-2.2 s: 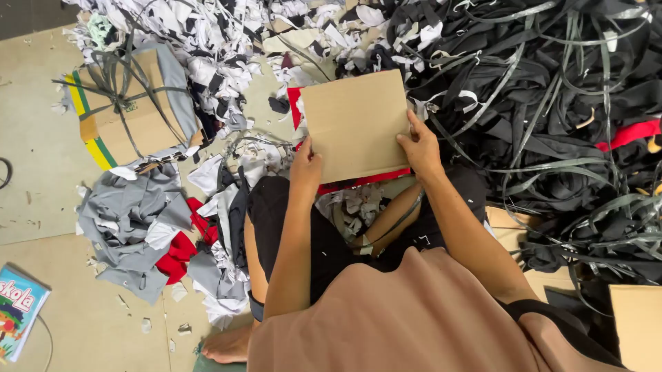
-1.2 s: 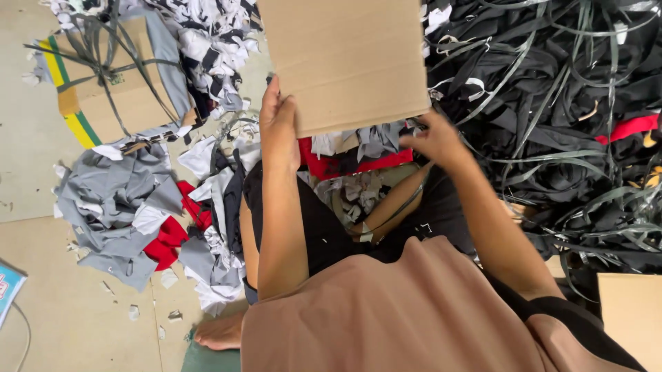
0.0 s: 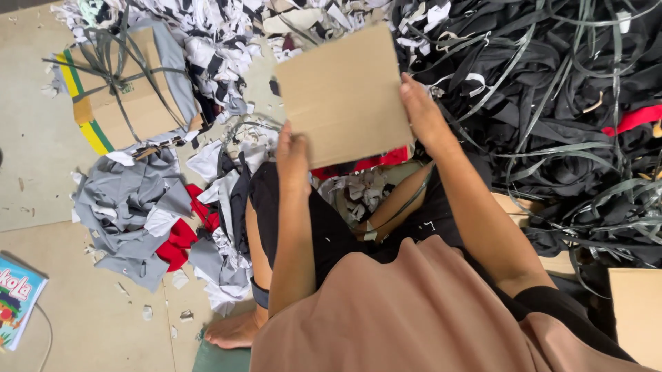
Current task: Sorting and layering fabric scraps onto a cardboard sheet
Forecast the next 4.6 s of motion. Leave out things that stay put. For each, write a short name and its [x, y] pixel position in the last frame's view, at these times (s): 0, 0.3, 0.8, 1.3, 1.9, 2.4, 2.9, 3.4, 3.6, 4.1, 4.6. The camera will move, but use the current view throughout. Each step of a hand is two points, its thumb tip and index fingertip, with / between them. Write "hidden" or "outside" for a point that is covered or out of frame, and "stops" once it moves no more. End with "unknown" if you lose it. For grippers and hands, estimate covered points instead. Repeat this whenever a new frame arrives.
brown cardboard sheet: [344, 96] [353, 111] [351, 106] [348, 113] [347, 116] [354, 120] [352, 116] [348, 117] [347, 115] [355, 98] [355, 98]
left hand: [303, 139]/[286, 121] [313, 141]/[301, 123] [338, 138]/[320, 117] [338, 133]/[316, 115] [340, 126]/[324, 104] [344, 123]/[324, 99] [344, 126]/[324, 102] [341, 131]/[325, 110] [336, 152]/[318, 130] [323, 163]/[304, 143] [173, 222]/[135, 227]
right hand: [404, 84]/[404, 72] [394, 105]/[404, 83] [344, 111]/[344, 84] [332, 124]/[328, 103] [342, 119]/[329, 104] [321, 73]/[322, 64] [312, 70]/[321, 70] [345, 118]/[342, 99] [340, 120]/[340, 98] [322, 168]/[317, 145] [194, 205]/[173, 193]

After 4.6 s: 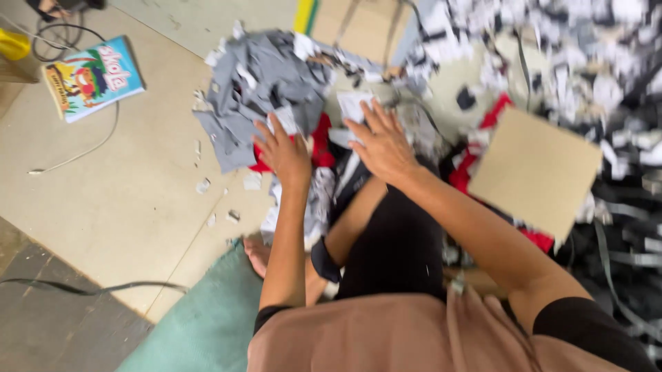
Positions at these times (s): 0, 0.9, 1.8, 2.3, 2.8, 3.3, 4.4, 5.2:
bunch of gray fabric scraps: [261, 93] [281, 123] [282, 138] [306, 152] [304, 169] stops
red fabric piece: [264, 157] [272, 88] [291, 89] [274, 105] [337, 208] [359, 217] [464, 265] [494, 292]
red fabric piece: hidden hidden hidden hidden hidden hidden [589, 324] [632, 337]
pointed red fabric scrap: hidden hidden hidden hidden [308, 159] [420, 235] stops
white fabric strip: hidden [272, 98] [282, 101] [286, 122] [297, 209] [459, 291] stops
left hand: [300, 138]/[271, 116] [300, 162]/[299, 156] [314, 169]/[307, 158] [321, 167]/[316, 156] [320, 208]/[311, 196] [348, 195]/[345, 200] [337, 168]/[317, 146] [501, 292]/[498, 283]
right hand: [349, 142]/[344, 119] [322, 157]/[319, 149] [295, 86]/[310, 54] [296, 123]/[294, 104] [383, 203]/[372, 196] [386, 235]/[375, 218] [619, 320]/[609, 316] [523, 297]/[510, 285]

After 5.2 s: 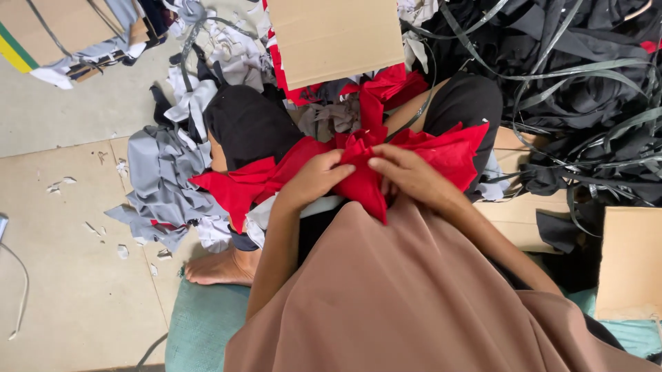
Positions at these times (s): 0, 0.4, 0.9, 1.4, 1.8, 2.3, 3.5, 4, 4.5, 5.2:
red fabric piece: [362, 170] [342, 156] [331, 153] [360, 150] [467, 152] [506, 127] [474, 74] [419, 133] [461, 133] [394, 151]
left hand: [356, 171]/[359, 160] [328, 143]/[327, 133] [276, 124]/[283, 116] [350, 146]/[351, 131] [370, 157]/[383, 138] [379, 156]/[381, 151] [374, 131]/[358, 73] [372, 128]/[396, 126] [376, 123]/[396, 111] [370, 127]/[388, 112]
right hand: [371, 163]/[363, 157] [394, 107]/[392, 75] [373, 184]/[376, 181] [441, 156]/[457, 165] [507, 153]/[485, 118] [537, 115]/[544, 118] [526, 59]/[505, 43] [448, 85]/[432, 88] [482, 147]/[486, 70] [402, 150]/[390, 116]

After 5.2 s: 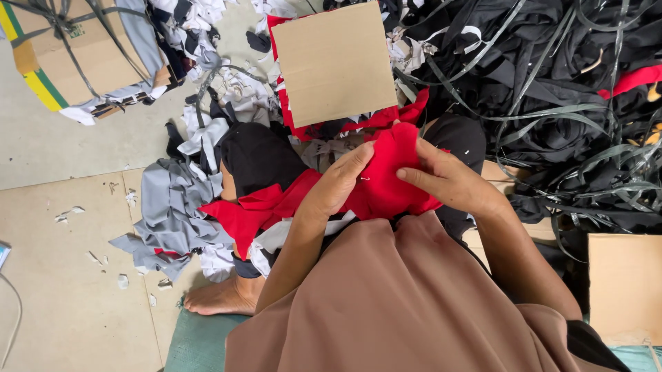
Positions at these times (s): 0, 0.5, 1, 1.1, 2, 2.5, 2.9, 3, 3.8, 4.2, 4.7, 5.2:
red fabric piece: [391, 174] [389, 178] [430, 104] [414, 118] [350, 160] [372, 115] [354, 142] [352, 139] [340, 75] [335, 41] [341, 80] [361, 159]
left hand: [369, 153]/[385, 140] [392, 182]/[398, 140] [364, 158]/[369, 122] [352, 142]/[356, 105] [341, 138]/[339, 95] [316, 114]/[324, 101] [329, 132]/[333, 119] [328, 129]/[334, 115] [300, 90]/[292, 71] [296, 84]/[292, 57] [328, 116]/[323, 70] [309, 146]/[282, 91]
right hand: [398, 173]/[387, 143] [425, 156]/[389, 187] [441, 130]/[394, 128] [431, 141]/[387, 139] [350, 159]/[359, 148] [385, 77]/[385, 75] [366, 144]/[364, 106] [372, 137]/[367, 110] [367, 65]/[358, 42] [366, 34]/[348, 9] [372, 70]/[347, 36] [414, 148]/[386, 144]

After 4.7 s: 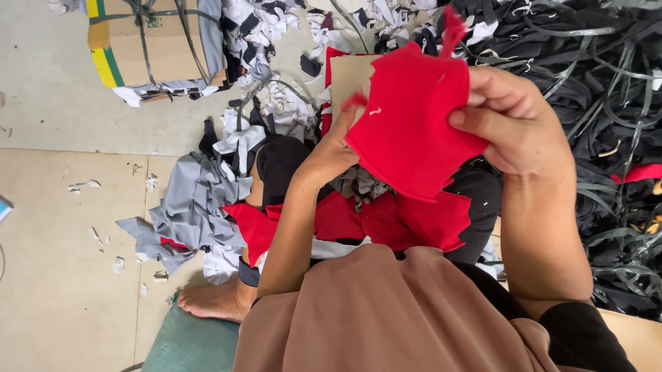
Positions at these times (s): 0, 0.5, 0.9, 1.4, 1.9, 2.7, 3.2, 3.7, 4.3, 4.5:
red fabric piece: [414, 119] [407, 192] [393, 186] [371, 109] [374, 105] [361, 105] [362, 100] stops
left hand: [387, 146]/[391, 106] [355, 169]/[341, 115] [350, 146]/[372, 133] [353, 120]/[348, 111] [352, 128]/[348, 107] [347, 129]/[337, 109] [334, 131]/[329, 118] [335, 131]/[328, 117] [332, 128]/[324, 113] [329, 130]/[323, 114]
right hand: [452, 118]/[439, 85] [467, 192]/[445, 184] [436, 168]/[420, 153] [383, 102]/[390, 73] [380, 93]/[381, 78] [375, 64]/[382, 59] [377, 66]/[387, 52] [341, 103]/[344, 101] [384, 113]/[378, 105] [406, 128]/[411, 128]

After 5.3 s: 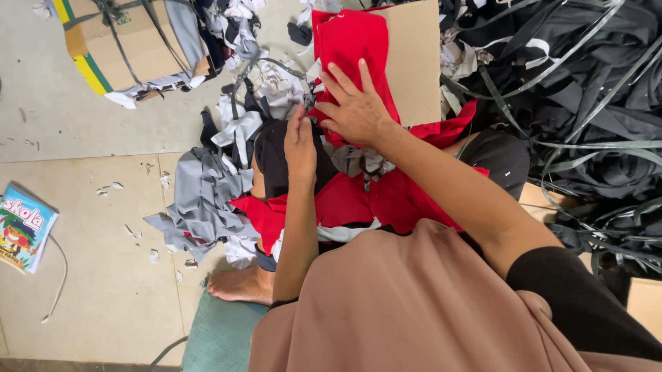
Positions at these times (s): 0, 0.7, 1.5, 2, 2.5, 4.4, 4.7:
red fabric piece: [354, 70] [365, 83] stops
red fabric piece: [424, 202] [440, 197] [485, 177] [496, 163] [468, 191] outside [549, 123]
left hand: [304, 120]/[301, 107] [377, 133]/[376, 110] [441, 191]/[447, 164] [457, 179]/[470, 167] [458, 206]/[462, 197] [451, 215]/[483, 155] [362, 132]/[362, 109]
right hand: [320, 122]/[319, 105] [449, 179]/[448, 161] [492, 153]/[478, 136] [478, 208]/[471, 198] [485, 179]/[486, 164] outside [640, 56]/[639, 43]

